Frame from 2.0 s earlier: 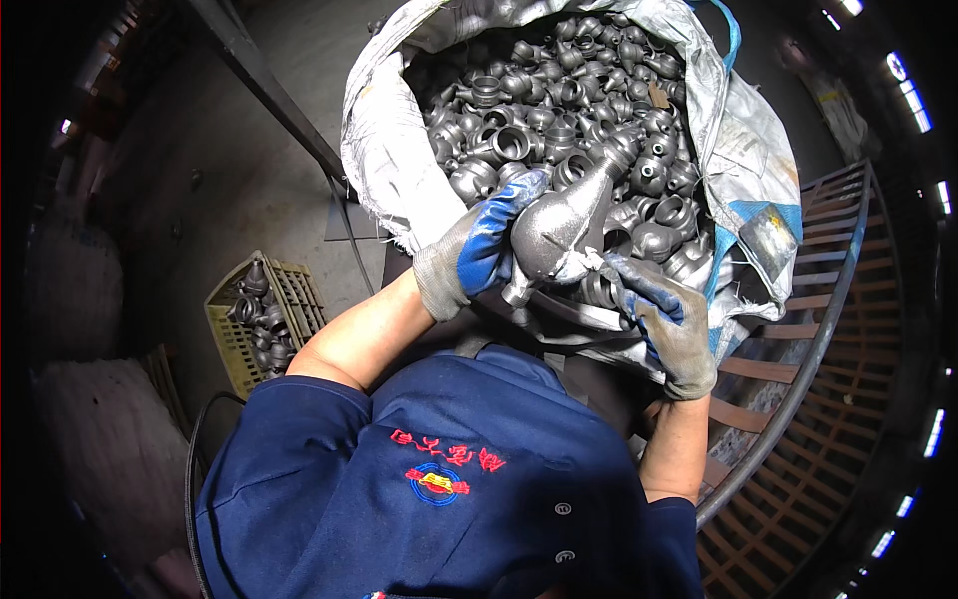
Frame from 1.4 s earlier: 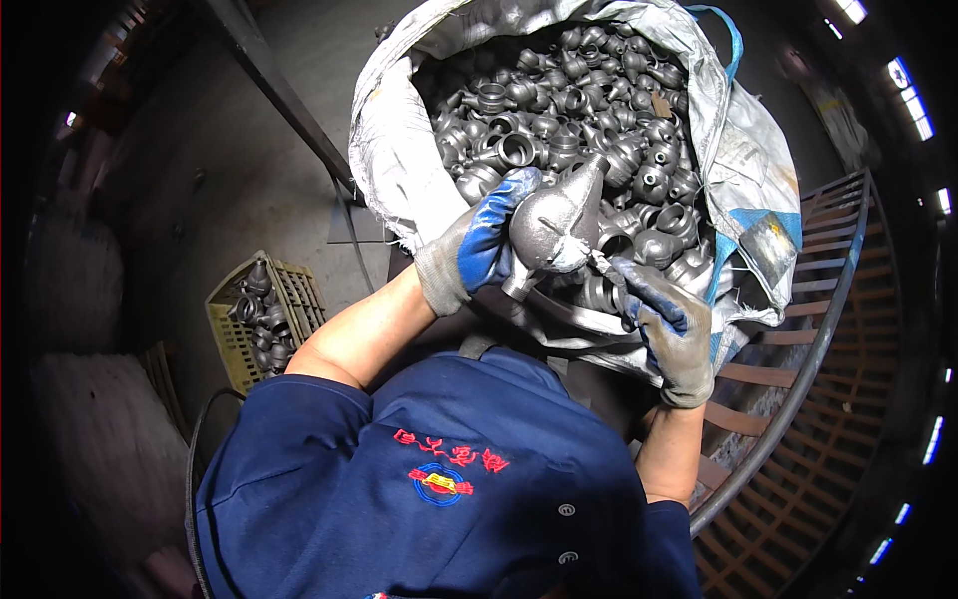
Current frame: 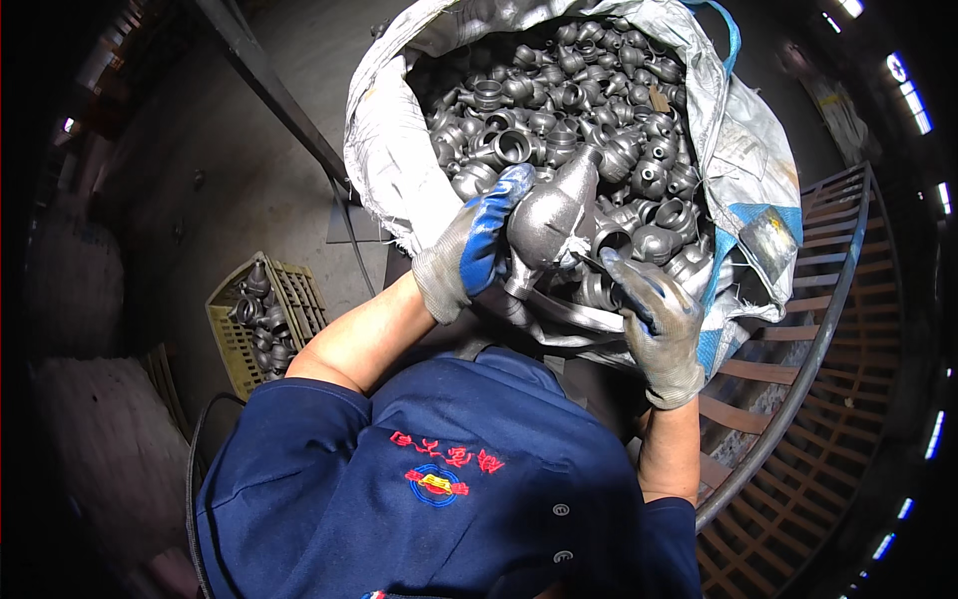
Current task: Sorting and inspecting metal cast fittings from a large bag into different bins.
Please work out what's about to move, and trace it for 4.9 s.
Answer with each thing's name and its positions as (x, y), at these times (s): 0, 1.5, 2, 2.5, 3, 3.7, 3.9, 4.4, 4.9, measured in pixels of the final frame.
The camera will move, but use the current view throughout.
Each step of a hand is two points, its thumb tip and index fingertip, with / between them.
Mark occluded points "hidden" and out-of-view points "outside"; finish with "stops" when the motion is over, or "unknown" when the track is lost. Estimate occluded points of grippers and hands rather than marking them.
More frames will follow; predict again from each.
bulb-shaped metal cast fitting: (549, 220) (550, 214) (551, 215) (551, 213) (589, 267) (594, 214) stops
thin putty applicator stick: (591, 261) (592, 262) (592, 260) (610, 251) hidden hidden hidden hidden hidden
left hand: (510, 184)/(532, 181) (521, 170)/(559, 174) (518, 169)/(551, 174) (522, 173)/(566, 181) (580, 206)/(619, 231) (614, 236)/(530, 144) (597, 202)/(537, 137) (577, 209)/(548, 140) (589, 221)/(550, 148)
right hand: (629, 311)/(621, 265) (625, 313)/(617, 268) (621, 309)/(617, 264) (627, 292)/(630, 258) (651, 238)/(644, 202) (654, 248)/(633, 244) (640, 252)/(628, 255) (644, 252)/(629, 242) (647, 252)/(640, 245)

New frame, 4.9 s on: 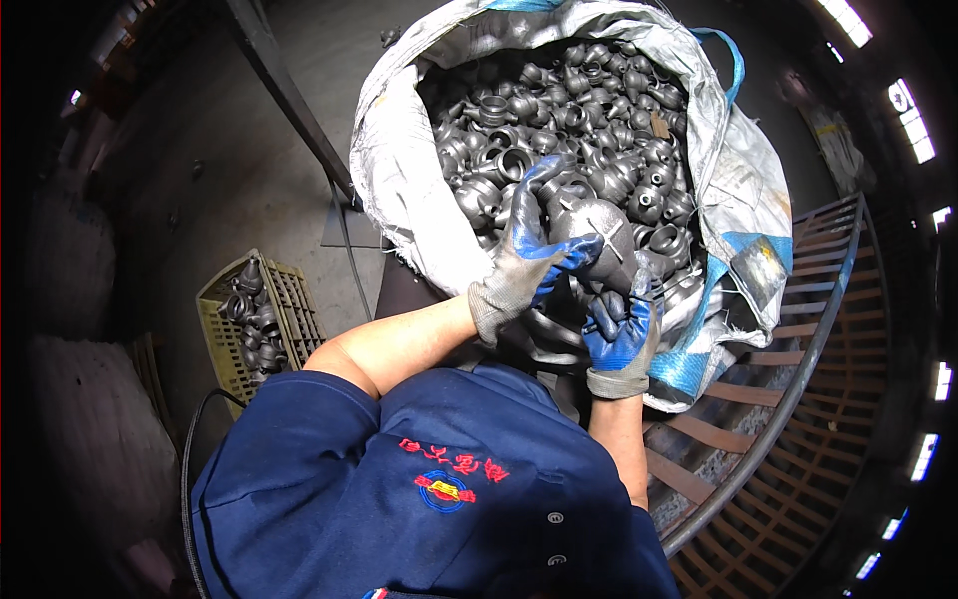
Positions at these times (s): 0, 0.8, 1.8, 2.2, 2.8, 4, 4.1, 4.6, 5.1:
bulb-shaped metal cast fitting: (594, 238) (600, 246) (610, 253) (604, 259) (589, 265) (600, 253) (599, 252) (583, 250) (632, 230)
left hand: (590, 243)/(556, 170) (589, 282)/(555, 172) (579, 263)/(580, 236) (578, 237)/(574, 172) (594, 213)/(605, 201) (589, 250)/(568, 190) (588, 248)/(568, 194) (574, 207)/(581, 193) (603, 297)/(622, 271)
right hand: (643, 276)/(636, 268) (646, 286)/(646, 277) (656, 291)/(656, 281) (662, 288)/(652, 278) (622, 282)/(623, 274) (646, 292)/(641, 279) (640, 295)/(637, 282) (620, 306)/(603, 301) (652, 294)/(630, 303)

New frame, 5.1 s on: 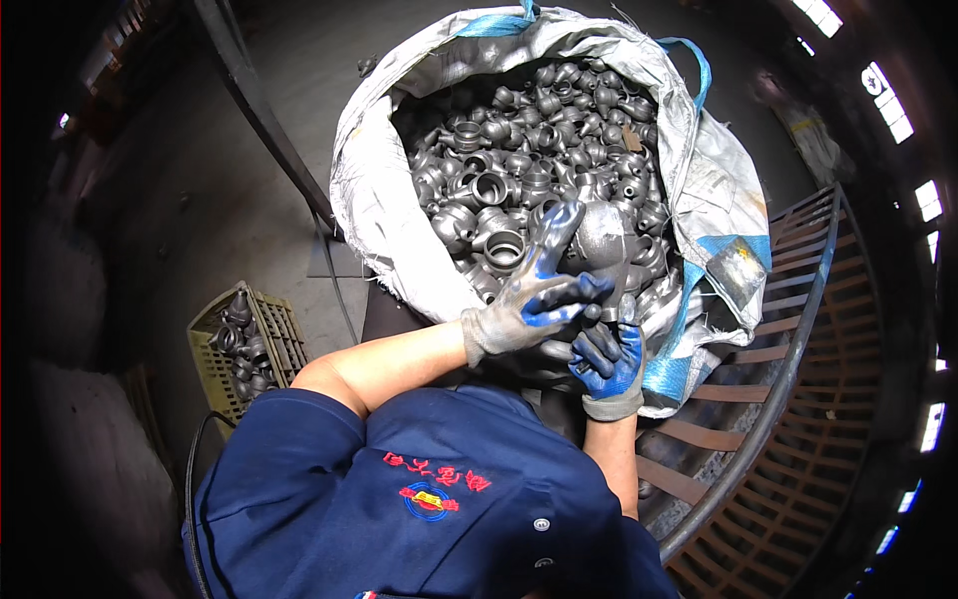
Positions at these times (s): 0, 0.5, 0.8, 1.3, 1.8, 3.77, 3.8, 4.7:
bulb-shaped metal cast fitting: (602, 244) (590, 250) (592, 251) (597, 261) (583, 263) (544, 271) (544, 271) (555, 270)
left hand: (576, 311)/(592, 284) (590, 249)/(577, 202) (569, 262)/(565, 208) (530, 209)/(541, 191) (559, 267)/(566, 227) (501, 251)/(510, 226) (521, 257)/(523, 227) (528, 267)/(512, 221)
right hand: (626, 304)/(604, 315) (609, 318)/(610, 299) (611, 317)/(613, 292) (623, 321)/(621, 304) (600, 327)/(607, 295) (581, 316)/(576, 305) stops

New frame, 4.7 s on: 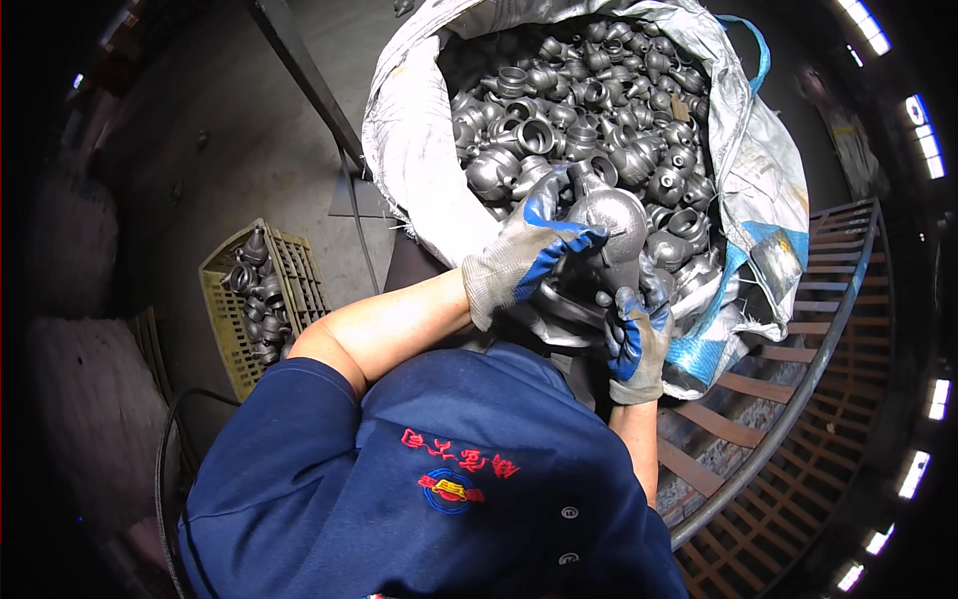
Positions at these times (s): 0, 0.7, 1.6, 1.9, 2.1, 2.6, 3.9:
bulb-shaped metal cast fitting: (611, 231) (632, 231) (641, 232) (637, 236) (639, 233) (630, 237) (622, 239)
left hand: (587, 224)/(569, 172) (594, 242)/(589, 154) (608, 227)/(599, 141) (609, 256)/(621, 182) (621, 264)/(628, 212) (610, 236)/(612, 137) (612, 197)/(615, 161)
right hand: (628, 290)/(633, 268) (662, 286)/(653, 267) (672, 290)/(655, 278) (660, 302)/(661, 290) (655, 302)/(654, 289) (652, 309)/(658, 278) (646, 296)/(646, 287)

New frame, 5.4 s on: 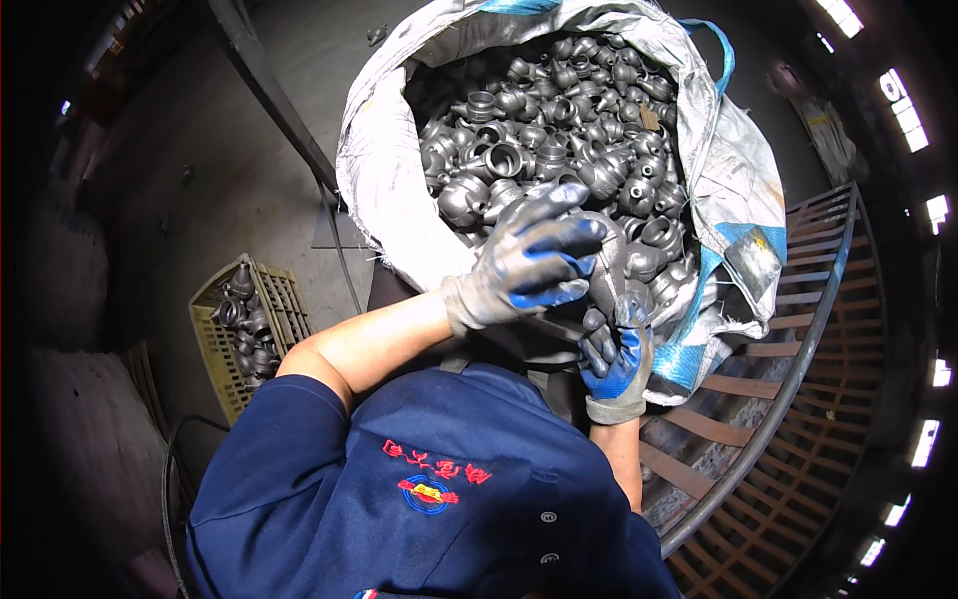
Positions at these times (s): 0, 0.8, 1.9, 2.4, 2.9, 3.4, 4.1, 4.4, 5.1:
left hand: (571, 290)/(591, 258) (584, 230)/(565, 169) (575, 236)/(585, 188) (565, 254)/(579, 199) (567, 238)/(576, 203) (561, 254)/(582, 198) (579, 296)/(599, 229) (580, 274)/(615, 257) (591, 256)/(584, 211)

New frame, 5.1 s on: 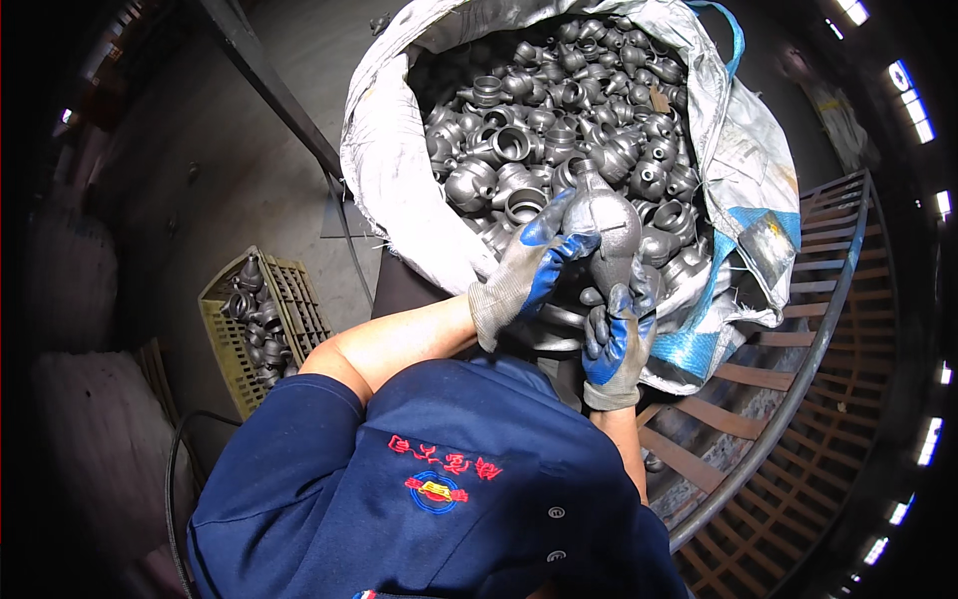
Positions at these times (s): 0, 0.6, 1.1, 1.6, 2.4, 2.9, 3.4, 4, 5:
bulb-shaped metal cast fitting: (606, 231) (598, 235) (594, 246) (593, 289) (572, 238) (572, 241) (566, 243) (562, 228) (599, 235)
left hand: (596, 240)/(588, 194) (588, 219)/(578, 170) (561, 194)/(582, 177) (586, 235)/(613, 247) (532, 202)/(565, 205) (537, 202)/(572, 207) (542, 201)/(579, 207) (527, 192)/(561, 198) (547, 204)/(574, 205)
right hand: (622, 296)/(628, 272) (633, 294)/(633, 277) (635, 294)/(630, 274) (650, 265)/(644, 241) (575, 273)/(602, 231) (583, 276)/(615, 239) (622, 262)/(617, 246) (601, 294)/(597, 255) (628, 273)/(639, 245)

